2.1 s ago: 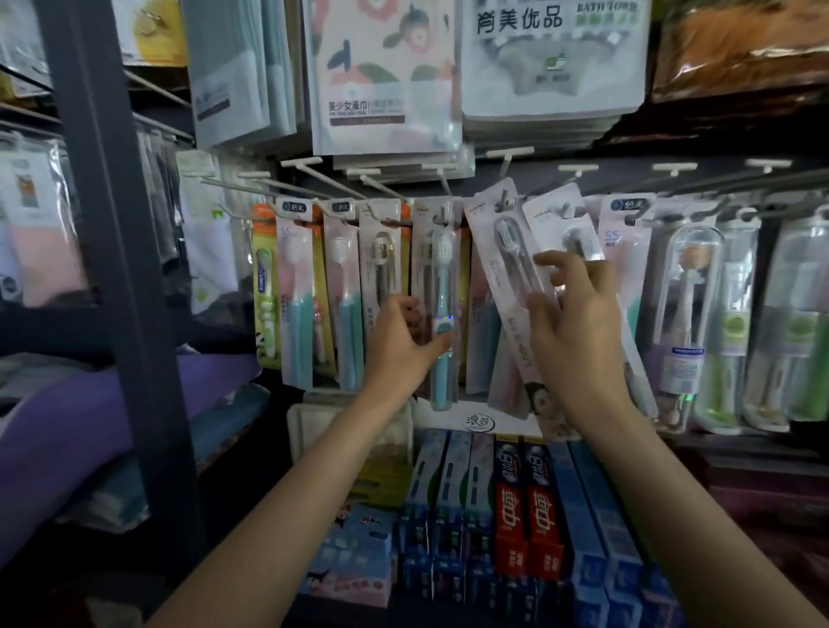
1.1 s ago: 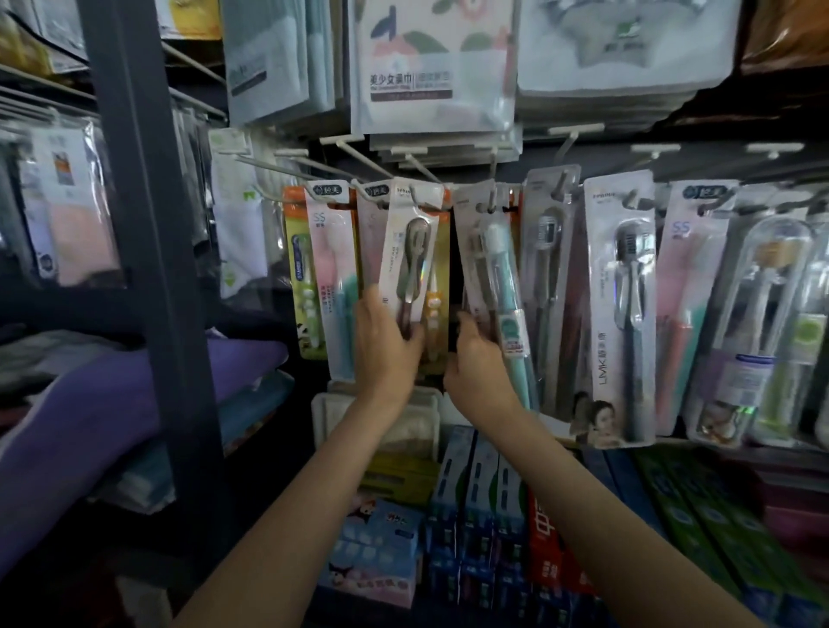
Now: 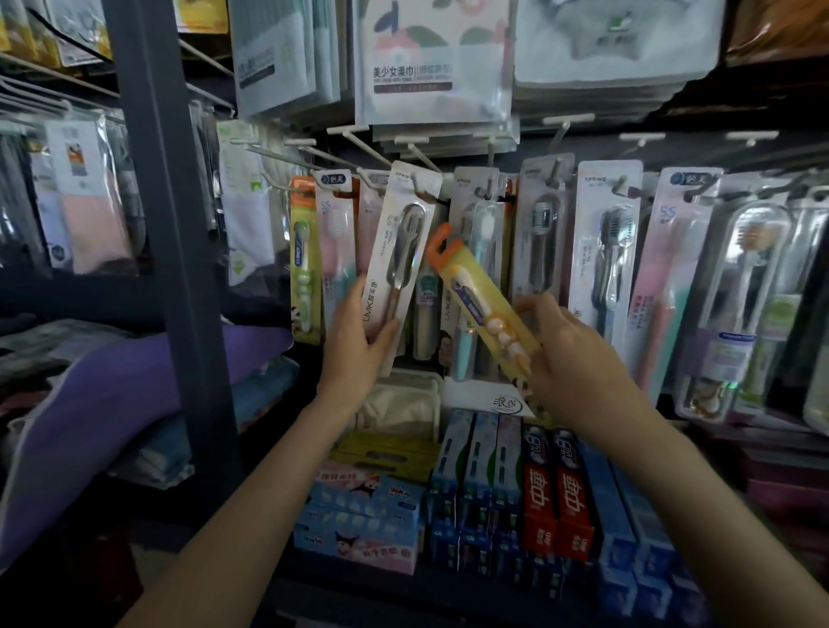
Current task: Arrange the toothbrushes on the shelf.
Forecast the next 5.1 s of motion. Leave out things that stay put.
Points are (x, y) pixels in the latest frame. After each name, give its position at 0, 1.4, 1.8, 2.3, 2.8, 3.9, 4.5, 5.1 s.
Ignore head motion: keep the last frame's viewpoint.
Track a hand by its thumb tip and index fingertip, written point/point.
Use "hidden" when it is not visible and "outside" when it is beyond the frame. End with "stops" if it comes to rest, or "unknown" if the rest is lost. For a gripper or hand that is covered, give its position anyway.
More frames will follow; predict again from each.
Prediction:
yellow children's toothbrush pack with orange figure: (486, 315) (303, 280) (279, 273) (306, 258) stops
yellow children's toothbrush pack with pink figure: hidden hidden hidden hidden (503, 270) (501, 282) (512, 276) (522, 301)
white LMK pack with brown toothbrush: (460, 227) (460, 227) (460, 227) (460, 227) (461, 256) (453, 265) (448, 251) (447, 265)
teal toothbrush in clear case: (474, 285) (474, 285) (474, 285) (474, 285) (484, 288) (469, 302) (456, 296) (468, 297)
white LMK pack with brown toothbrush: (399, 259) (417, 267) (417, 259) stops
left hand: (397, 315)/(370, 270) (289, 263)/(268, 209) (269, 260)/(261, 200) (313, 282)/(308, 245) (500, 305)/(446, 265) (487, 308)/(437, 264) (471, 311)/(429, 260) (475, 321)/(419, 272)
right hand: (517, 346)/(511, 301) (433, 303)/(419, 280) (431, 306)/(414, 283) (497, 307)/(490, 271) (512, 308)/(509, 277) (493, 272)/(509, 242) (543, 274)/(528, 266) (532, 358)/(542, 289)

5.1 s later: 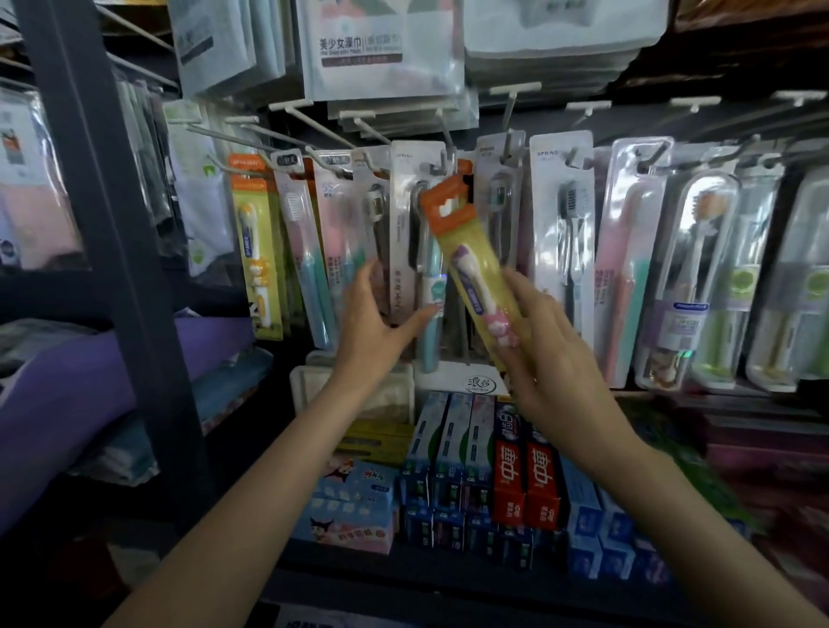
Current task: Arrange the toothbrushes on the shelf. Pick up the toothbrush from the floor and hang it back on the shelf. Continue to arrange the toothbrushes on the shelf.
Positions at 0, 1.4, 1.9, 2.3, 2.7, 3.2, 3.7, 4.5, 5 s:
yellow children's toothbrush pack with pink figure: (477, 278) (245, 246) (251, 255) stops
white LMK pack with brown toothbrush: (407, 246) (407, 246) (407, 246) (407, 246) (407, 246) outside outside (516, 390) (747, 336)
teal toothbrush in clear case: (431, 278) (446, 269) stops
left hand: (436, 301)/(380, 254) (232, 255)/(207, 209) (292, 447)/(305, 408) outside outside outside outside (531, 514)/(535, 475) (572, 365)/(555, 326)
right hand: (489, 336)/(496, 265) (381, 384)/(364, 353) (358, 472)/(350, 437) outside outside outside outside (586, 445)/(574, 308) (781, 325)/(807, 343)

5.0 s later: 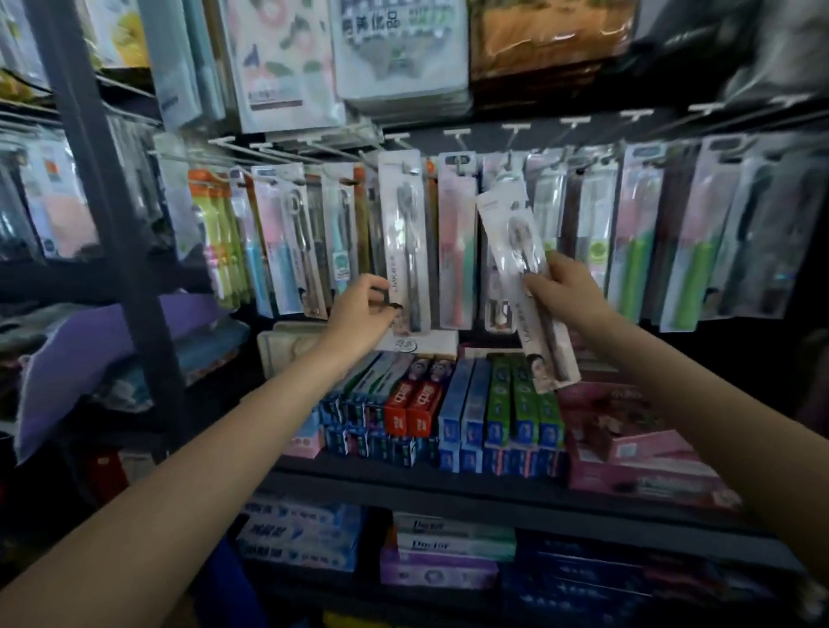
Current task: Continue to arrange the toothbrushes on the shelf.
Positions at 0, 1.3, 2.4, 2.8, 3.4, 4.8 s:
white LMK pack with brown toothbrush: (527, 285) (453, 237) (446, 239) stops
white LMK pack with blue-grey toothbrush: hidden hidden hidden (267, 239) (219, 236) (240, 225)
left hand: (393, 302)/(391, 279) (342, 286)/(336, 236) (325, 251)/(313, 215) (332, 260)/(328, 237) (304, 258)/(296, 266) (317, 242)/(310, 246)
right hand: (524, 273)/(529, 282) (430, 227)/(436, 196) (321, 267)/(328, 261) (322, 268)/(336, 249) (320, 275)/(345, 237) (336, 273)/(352, 228)

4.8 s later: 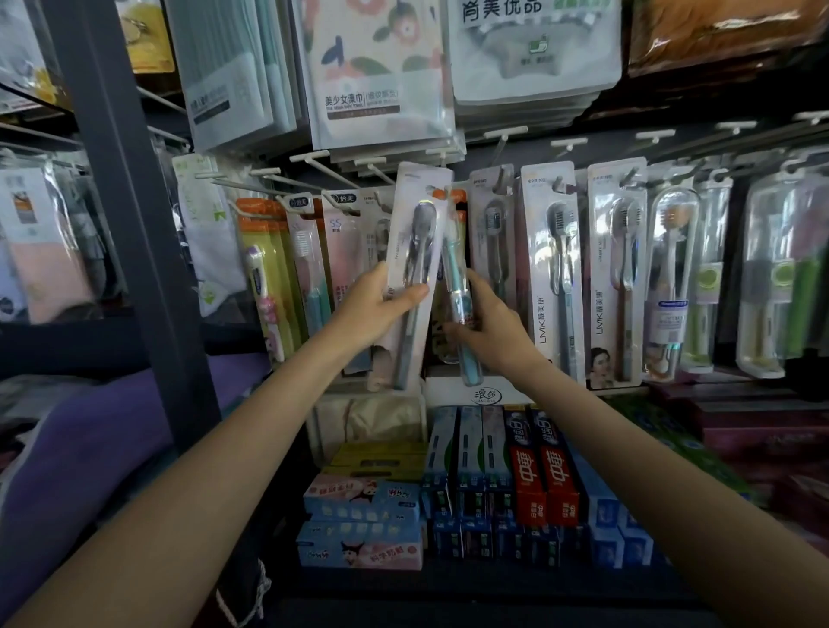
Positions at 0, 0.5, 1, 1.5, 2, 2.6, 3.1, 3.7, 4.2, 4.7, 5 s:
yellow children's toothbrush pack with pink figure: (266, 285) (266, 285) (266, 285) (266, 285) (266, 285) (266, 285) (266, 285) (226, 285) hidden hidden hidden
yellow children's toothbrush pack with pink figure: (457, 253) (451, 270) (446, 283) (446, 267) (468, 293) (413, 283) (278, 263) (269, 287) (260, 282) stops
teal toothbrush in clear case: (460, 295) (444, 348) hidden hidden hidden hidden hidden hidden hidden hidden hidden
white LMK pack with blue-grey toothbrush: (412, 274) (428, 282) (410, 265) (406, 256) (417, 266) (449, 269) stops
white LMK pack with brown toothbrush: (377, 246) (377, 246) (377, 246) (377, 246) (377, 246) (377, 246) (377, 246) (377, 246) (392, 287) (398, 283) (388, 285)
pink and teal toothbrush pack: (308, 268) (308, 268) (308, 268) (308, 268) (308, 268) (308, 268) (308, 268) (308, 268) (308, 268) (316, 284) (300, 282)
pink and teal toothbrush pack: (345, 259) (345, 259) (345, 259) (345, 259) (345, 259) (345, 259) (345, 259) (345, 259) (345, 259) (345, 259) (344, 281)
left hand: (433, 286)/(418, 290) (439, 303)/(426, 274) (405, 307)/(386, 237) (392, 301)/(381, 230) (414, 313)/(389, 248) (377, 323)/(354, 278) (248, 300)/(233, 273) (280, 313)/(265, 283) (323, 332)/(312, 289) (344, 330)/(307, 310) (330, 333)/(298, 312)
right hand: (445, 323)/(458, 264) (437, 336)/(452, 277) (447, 320)/(452, 283) (451, 304)/(469, 257) (496, 328)/(490, 281) (443, 338)/(434, 280) (306, 293)/(289, 239) (389, 316)/(416, 260) (407, 314)/(407, 254) (429, 324)/(413, 283) (367, 318)/(351, 284)

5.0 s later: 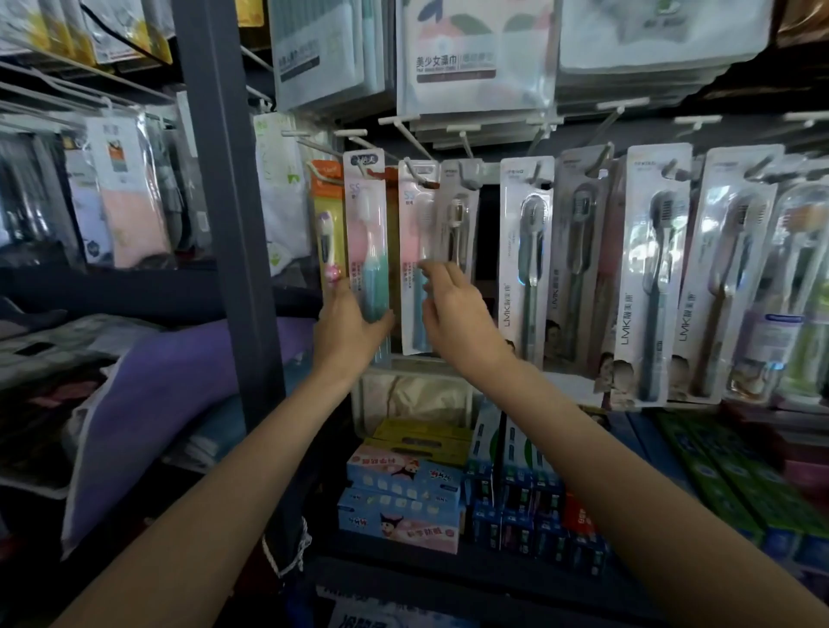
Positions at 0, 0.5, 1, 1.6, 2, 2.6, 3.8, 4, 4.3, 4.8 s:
pink and teal toothbrush pack: (369, 253) (356, 263) (370, 261) (385, 312) (614, 276) outside outside outside stops
pink and teal toothbrush pack: (416, 255) (416, 259) (422, 246) (468, 298) outside outside hidden hidden hidden hidden
left hand: (391, 307)/(361, 283) (379, 311)/(355, 290) (401, 302)/(374, 286) (407, 383)/(378, 345) (586, 370)/(549, 314) outside/(803, 314) (742, 316)/(754, 287) (681, 310)/(692, 277) (511, 319)/(498, 285) (416, 327)/(407, 288)
right hand: (433, 296)/(419, 259) (420, 297)/(434, 259) (440, 266)/(457, 250) (494, 324)/(511, 287) (764, 356)/(787, 311) outside outside outside (634, 298)/(625, 264) (507, 292)/(545, 246)

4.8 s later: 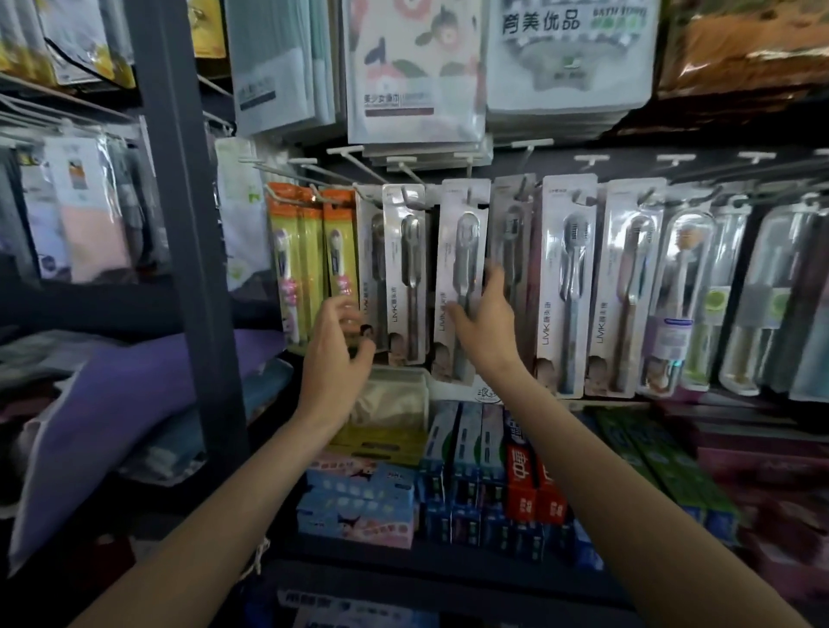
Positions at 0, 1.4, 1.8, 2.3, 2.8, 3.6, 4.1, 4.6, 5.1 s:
teal toothbrush in clear case: hidden (431, 296) (456, 289) (469, 290) (464, 291) (478, 270) (478, 269) (480, 263) (491, 242)
white LMK pack with blue-grey toothbrush: (461, 278) (516, 266) (700, 314) (705, 290) (700, 283) (685, 285) stops
white LMK pack with brown toothbrush: (405, 274) (405, 274) (405, 274) (405, 274) (405, 274) (406, 271) (385, 271) (377, 273) (407, 289)
left hand: (367, 335)/(358, 300) (435, 320)/(427, 288) (457, 321)/(445, 290) (474, 323)/(457, 293) (465, 326)/(453, 297) (405, 289)/(381, 265) (378, 281)/(381, 270) (370, 281)/(376, 266) (397, 295)/(396, 281)
right hand: (450, 302)/(483, 261) (511, 243)/(495, 207) (703, 290)/(700, 272) (732, 270)/(725, 260) (686, 268)/(699, 246) (481, 289)/(490, 271) (480, 284)/(483, 270) (481, 289)/(489, 269) (490, 276)/(500, 252)

